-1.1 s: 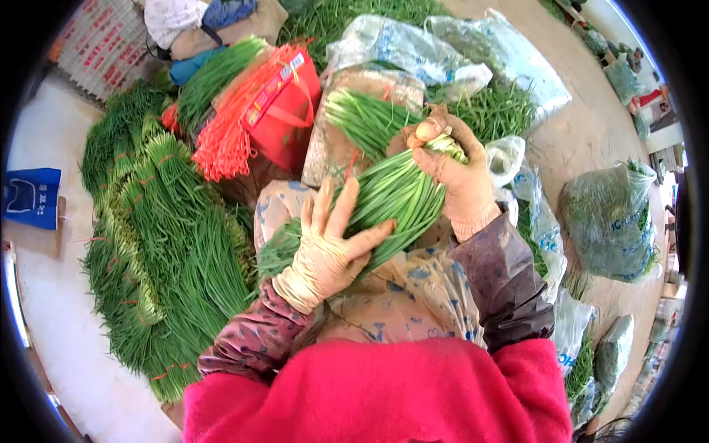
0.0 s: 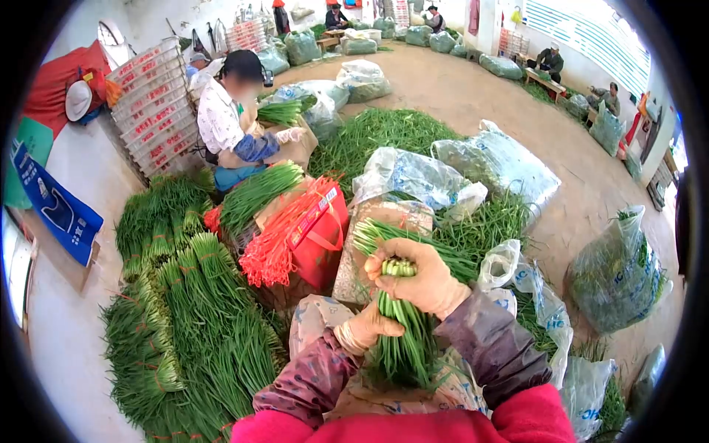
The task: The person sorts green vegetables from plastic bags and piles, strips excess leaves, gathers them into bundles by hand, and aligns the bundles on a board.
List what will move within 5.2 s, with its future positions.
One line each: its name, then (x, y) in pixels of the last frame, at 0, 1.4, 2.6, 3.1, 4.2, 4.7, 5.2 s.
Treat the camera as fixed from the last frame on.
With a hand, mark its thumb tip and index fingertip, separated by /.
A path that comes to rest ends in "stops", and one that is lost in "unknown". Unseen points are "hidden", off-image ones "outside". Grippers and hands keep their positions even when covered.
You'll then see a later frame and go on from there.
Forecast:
bunch of green chives: (402, 323) (478, 260) (401, 234) (400, 242) (396, 243) (412, 251) (386, 243)
red plastic tie string: (376, 282) (376, 282) (376, 282) (376, 282) (362, 315) (374, 285) (375, 283)
left hand: (402, 330)/(415, 288) (446, 285)/(442, 258) (380, 258)/(391, 239) (384, 245)/(396, 229) (385, 247)/(394, 232) (381, 251)/(391, 236) (370, 305)/(371, 281)
right hand: (380, 281)/(374, 264) (465, 286)/(465, 277) (398, 255)/(399, 223) (404, 230)/(407, 227) (400, 224)/(402, 222) (392, 221)/(392, 221) (393, 221)/(393, 219)

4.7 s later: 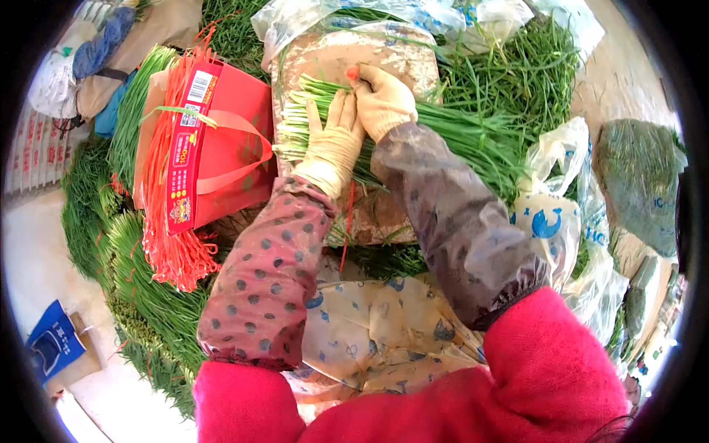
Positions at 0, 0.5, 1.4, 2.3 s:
bunch of green chives: (410, 138) (352, 157) stops
red plastic tie string: (351, 199) (376, 192) (288, 102) (352, 213)
left hand: (347, 137)/(358, 103) (354, 240)/(344, 202) (310, 259)/(314, 240) (316, 261)/(344, 249)
right hand: (355, 79)/(355, 73) (356, 77)/(355, 69) (287, 100)/(288, 97) (332, 86)/(325, 80)

